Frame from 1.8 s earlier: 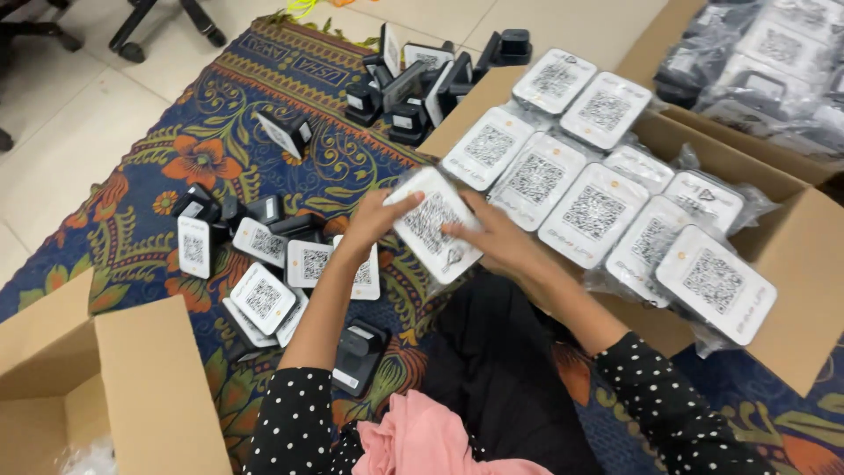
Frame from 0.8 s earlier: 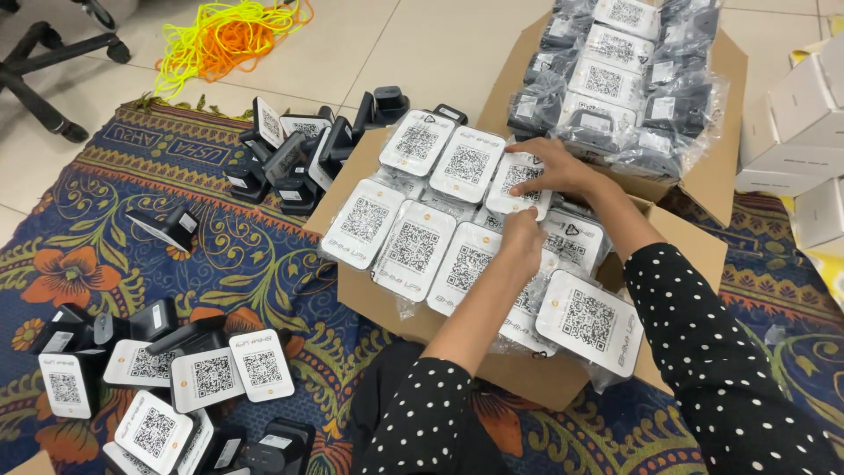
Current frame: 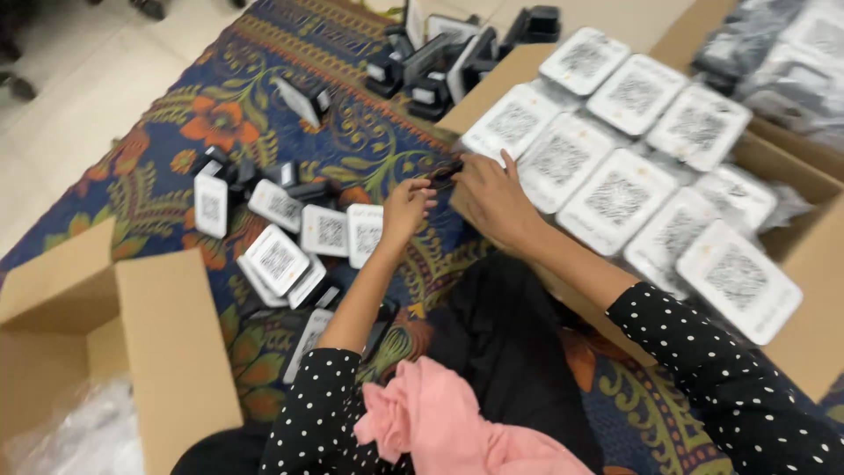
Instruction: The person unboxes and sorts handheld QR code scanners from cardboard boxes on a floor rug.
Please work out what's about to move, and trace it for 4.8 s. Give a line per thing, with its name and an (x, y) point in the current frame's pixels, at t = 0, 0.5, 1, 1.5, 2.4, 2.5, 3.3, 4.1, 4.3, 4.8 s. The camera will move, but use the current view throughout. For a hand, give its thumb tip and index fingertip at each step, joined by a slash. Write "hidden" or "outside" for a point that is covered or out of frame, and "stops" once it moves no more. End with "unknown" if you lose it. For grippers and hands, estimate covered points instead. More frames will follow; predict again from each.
black and white QR code stand: (380, 323) (380, 323) (380, 323) (380, 323) (380, 323) (378, 324) (369, 331) (391, 300) (411, 279) (407, 283)
clear plastic bag: hidden hidden hidden (56, 417) (263, 322) (269, 323) (265, 308) (265, 312) (260, 303) (346, 329)
left hand: (423, 190)/(428, 183) (138, 404)/(133, 392) (143, 438)/(129, 430) (83, 397)/(82, 388) (339, 334)/(334, 304) (342, 331)/(338, 308) (301, 324)/(290, 284) (294, 328)/(284, 298) (279, 315)/(274, 278) (332, 289)/(349, 250)
right hand: (471, 203)/(458, 177) (245, 384)/(214, 369) (160, 471)/(144, 452) (178, 465)/(157, 439) (335, 296)/(316, 300) (332, 296)/(308, 302) (368, 341)/(372, 302) (382, 333)/(412, 298) (418, 300)/(407, 292) (426, 299)/(410, 281)

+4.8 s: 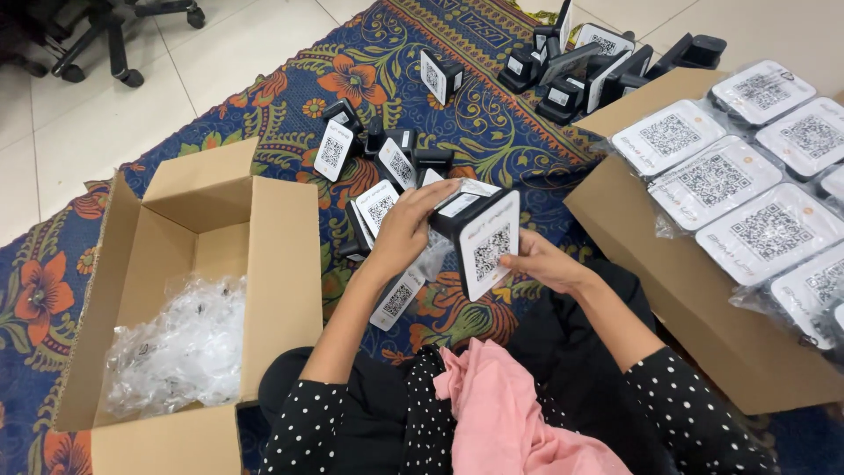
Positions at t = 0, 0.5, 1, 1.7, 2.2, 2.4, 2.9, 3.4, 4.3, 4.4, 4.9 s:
black and white QR code stand: (484, 240) (478, 257) (496, 247) (494, 276) (498, 270) (490, 273) (536, 222) outside outside outside outside
clear plastic bag: (430, 253) (426, 232) (447, 226) (494, 269) (499, 265) (495, 270) (544, 226) outside outside outside outside
left hand: (427, 216)/(454, 183) (448, 244)/(476, 206) (455, 275)/(476, 226) (462, 237)/(464, 206) (487, 256)/(504, 237) (488, 275)/(504, 245) (523, 192)/(517, 191) outside outside outside (826, 228)/(843, 217)
right hand: (500, 257)/(487, 239) (487, 257)/(479, 233) (514, 239)/(506, 240) (497, 265)/(501, 250) (506, 248)/(504, 240) (505, 251)/(505, 250) (535, 225)/(538, 199) outside outside outside outside

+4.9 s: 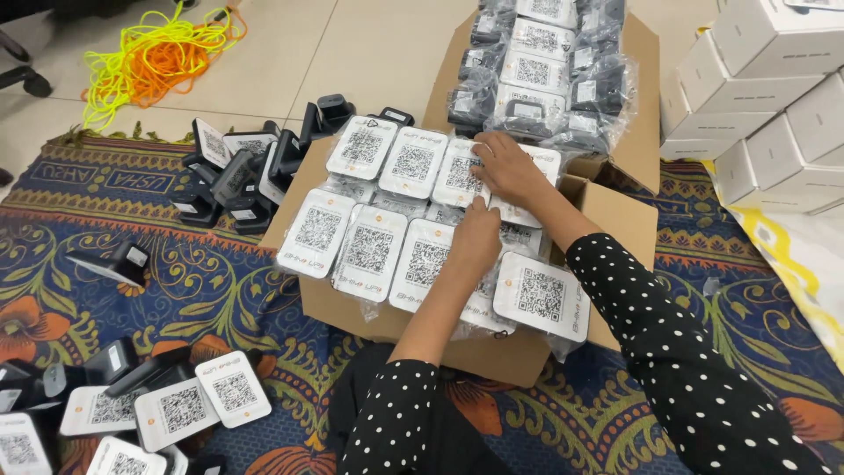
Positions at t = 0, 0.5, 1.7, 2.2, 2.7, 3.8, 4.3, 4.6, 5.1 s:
black and white QR code stand: (527, 182) (516, 243) hidden hidden hidden hidden hidden hidden hidden
clear plastic bag: (527, 185) (518, 245) hidden hidden hidden hidden hidden hidden hidden
left hand: (486, 232)/(489, 218) (217, 413)/(203, 395) outside outside outside outside outside outside outside
right hand: (474, 171)/(474, 151) (240, 396)/(233, 390) outside outside outside outside outside outside outside

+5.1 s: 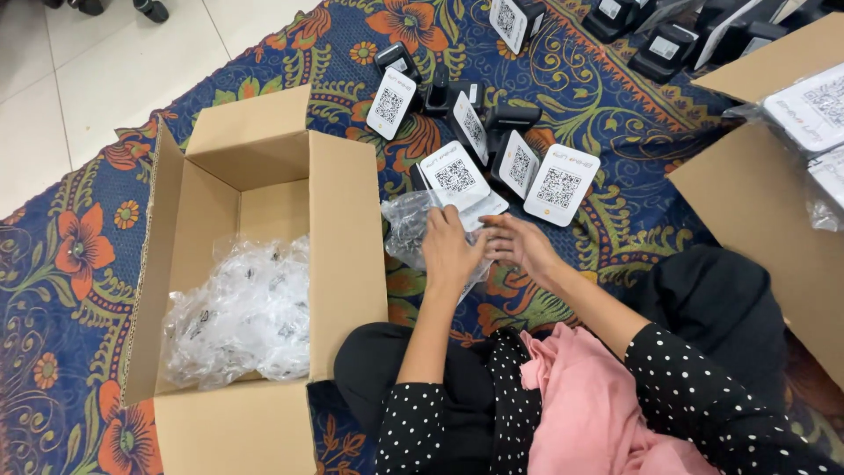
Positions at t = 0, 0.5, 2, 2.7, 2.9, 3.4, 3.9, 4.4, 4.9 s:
black and white QR code stand: (459, 285) (468, 268) (541, 254) (558, 295) (577, 303) (583, 293) (646, 308) (585, 283) (580, 267)
clear plastic bag: (422, 234) (433, 223) (416, 222) (442, 236) (444, 227) (495, 240) (545, 247) (521, 254) (518, 256)
left hand: (484, 231)/(455, 214) (424, 215)/(416, 206) (444, 209)/(438, 208) (499, 220)/(496, 217) (513, 237)/(515, 224) (590, 263)/(593, 252) (503, 239)/(507, 245) (525, 237)/(513, 217) (519, 233)/(505, 218)
right hand: (507, 216)/(482, 220) (488, 266)/(475, 234) (538, 266)/(554, 234) (531, 266)/(519, 251) (530, 260)/(519, 244) (524, 245)/(511, 228) (564, 248)/(572, 238) (517, 216)/(516, 207) (531, 233)/(517, 228)

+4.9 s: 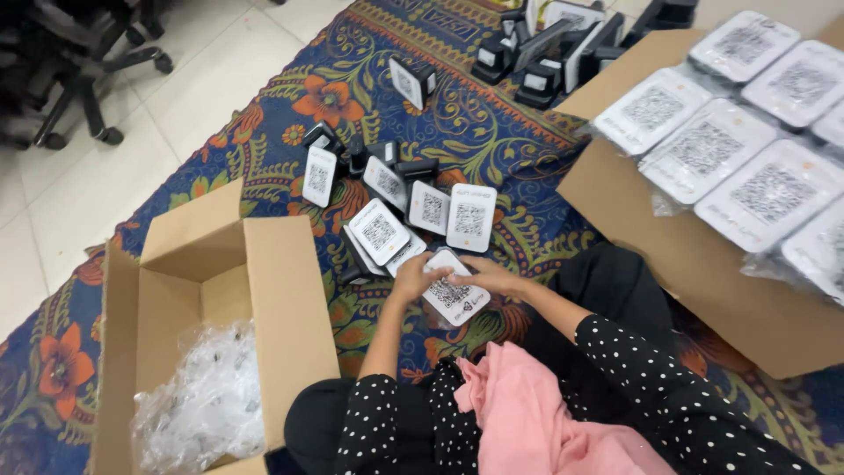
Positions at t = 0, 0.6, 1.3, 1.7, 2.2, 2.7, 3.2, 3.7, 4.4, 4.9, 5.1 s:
black and white QR code stand: (452, 288) (770, 180) outside outside outside hidden hidden hidden hidden hidden hidden
clear plastic bag: (454, 290) (769, 185) outside outside outside hidden hidden hidden hidden hidden hidden
clear plastic bag: hidden hidden hidden hidden hidden hidden hidden hidden (201, 295) (423, 261) (428, 273)
left hand: (449, 269)/(436, 258) (752, 134)/(728, 148) outside outside outside (412, 238)/(406, 224) (222, 356)/(218, 346) (288, 402)/(278, 392) (249, 288)/(245, 267) (415, 273)/(389, 252) (386, 262)/(401, 258)
right hand: (456, 267)/(449, 266) (798, 148)/(787, 145) outside outside outside (454, 228)/(444, 222) (268, 355)/(249, 344) (270, 377)/(256, 371) (298, 330)/(285, 282) (438, 257)/(436, 256) (437, 278)/(432, 270)

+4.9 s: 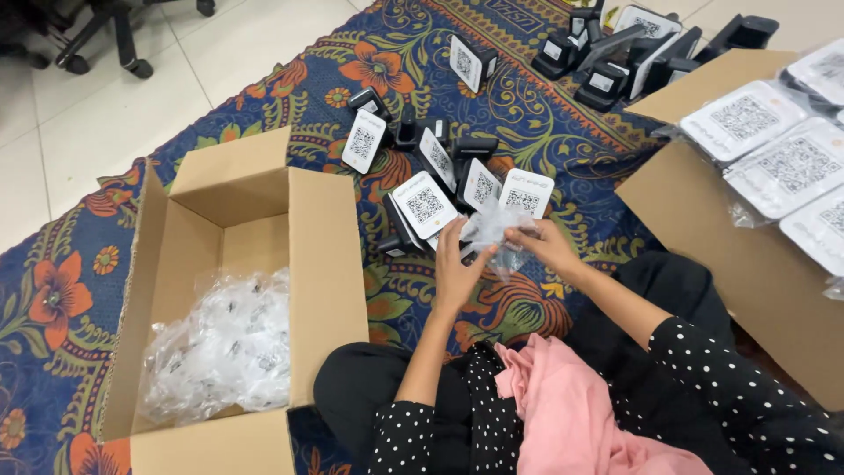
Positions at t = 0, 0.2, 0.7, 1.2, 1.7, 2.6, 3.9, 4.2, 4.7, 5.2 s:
black and white QR code stand: (524, 199) (524, 199) (524, 199) (524, 199) (524, 199) (524, 199) (513, 215) (514, 214) (512, 230) (473, 267)
clear plastic bag: (496, 235) (495, 248) (490, 251) (484, 255) (479, 260) (462, 273) (442, 282) (440, 270) (450, 244) (408, 259)
left hand: (491, 246)/(465, 219) (454, 230)/(464, 229) (439, 237)/(448, 229) (456, 249)/(447, 241) (428, 242)/(428, 229) (396, 245)/(402, 248) (493, 315)/(495, 299) (485, 280)/(480, 277) (441, 234)/(436, 234) (450, 231)/(454, 223)
right hand: (509, 234)/(504, 233) (506, 255)/(499, 247) (518, 259)/(515, 249) (518, 229)/(531, 221) (504, 269)/(500, 213) (503, 255)/(485, 248) (517, 242)/(521, 237) (531, 237)/(525, 236) (523, 249)/(508, 249) (495, 276)/(479, 275)

